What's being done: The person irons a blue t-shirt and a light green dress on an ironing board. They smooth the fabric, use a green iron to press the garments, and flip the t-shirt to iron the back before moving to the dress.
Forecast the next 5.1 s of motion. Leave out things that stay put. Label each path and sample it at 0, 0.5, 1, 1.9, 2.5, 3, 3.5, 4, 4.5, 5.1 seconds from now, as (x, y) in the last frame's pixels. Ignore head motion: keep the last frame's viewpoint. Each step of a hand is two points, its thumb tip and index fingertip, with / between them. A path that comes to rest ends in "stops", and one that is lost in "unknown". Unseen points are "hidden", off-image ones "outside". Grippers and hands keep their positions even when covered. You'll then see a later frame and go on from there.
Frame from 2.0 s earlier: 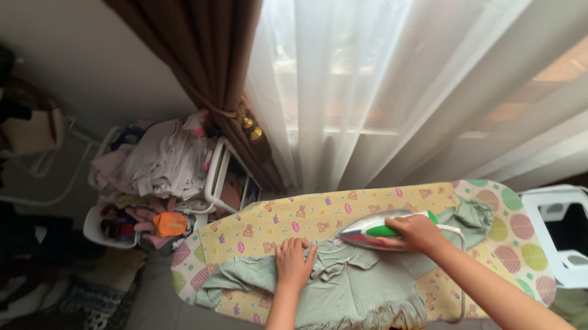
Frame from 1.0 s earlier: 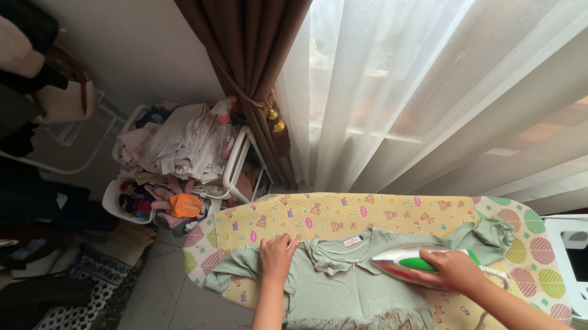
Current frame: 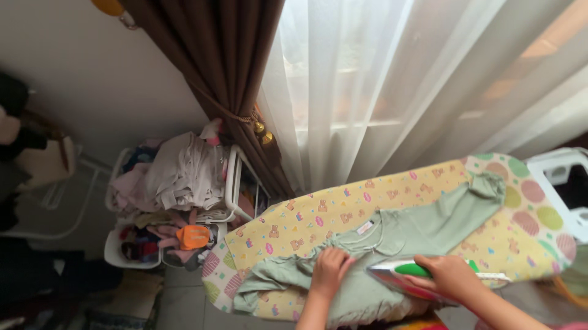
green and white iron: (419, 278) (369, 282) (333, 269) (408, 282) (403, 280) (396, 273) (382, 283) (365, 273) (346, 265) (343, 267)
left hand: (354, 262)/(347, 259) (309, 259)/(298, 253) (290, 258)/(279, 259) (328, 267)/(326, 262) (348, 277)/(347, 272) (347, 286)/(346, 281) (323, 244)/(318, 246) (317, 242)/(311, 247) (310, 245)/(300, 242) (298, 253)/(290, 252)
right hand: (409, 278)/(416, 262) (356, 278)/(371, 269) (323, 265)/(338, 259) (393, 281)/(405, 267) (396, 279)/(408, 265) (386, 280)/(399, 267) (371, 280)/(386, 274) (354, 272)/(370, 268) (333, 259)/(348, 256) (334, 265)/(348, 260)

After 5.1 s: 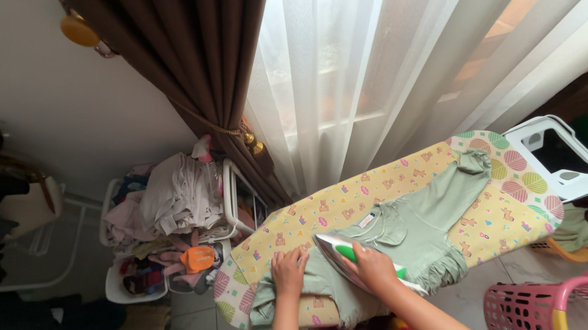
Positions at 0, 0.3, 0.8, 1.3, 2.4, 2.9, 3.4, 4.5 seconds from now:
green and white iron: (355, 261) (369, 279) (379, 302) (355, 273) (302, 304) (278, 284) (284, 295) (465, 255)
light green dress: (390, 249) (391, 253) (384, 261) (384, 252) (382, 262) (380, 262) (384, 266) (386, 260)
left hand: (307, 255)/(299, 256) (306, 258)/(296, 263) (289, 288)/(271, 280) (259, 324)/(258, 317) outside outside outside (350, 238)/(351, 230)
right hand: (345, 261)/(358, 253) (354, 277)/(368, 268) (374, 314)/(383, 299) (350, 280)/(358, 264) (296, 327)/(303, 299) (272, 300)/(277, 275) (280, 314)/(286, 289) (463, 254)/(468, 239)

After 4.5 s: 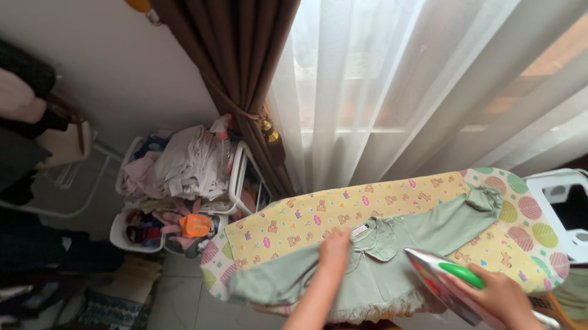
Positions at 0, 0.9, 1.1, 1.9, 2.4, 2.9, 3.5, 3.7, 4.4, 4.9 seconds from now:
green and white iron: (455, 284) (339, 248) (338, 248) (281, 260) (269, 254) (264, 265) (264, 239) (256, 240) (279, 273) (294, 235)
light green dress: (372, 270) (373, 279) (364, 285) (329, 258) (327, 254) (320, 258) (318, 256) (321, 253) (340, 259) (365, 259)
left hand: (343, 243)/(346, 235) (253, 268)/(240, 275) (243, 265)/(233, 269) (224, 246)/(211, 246) (217, 259)/(213, 259) (215, 259)/(210, 261) (216, 258)/(210, 260) (216, 258)/(210, 260) (216, 258)/(211, 259) (215, 258)/(209, 254)
right hand: (452, 282)/(462, 269) (337, 245)/(348, 235) (333, 243)/(342, 231) (269, 261)/(282, 248) (260, 256)/(273, 245) (257, 271)/(267, 256) (255, 247)/(264, 231) (249, 243)/(259, 230) (269, 281)/(281, 265) (285, 235)/(301, 226)

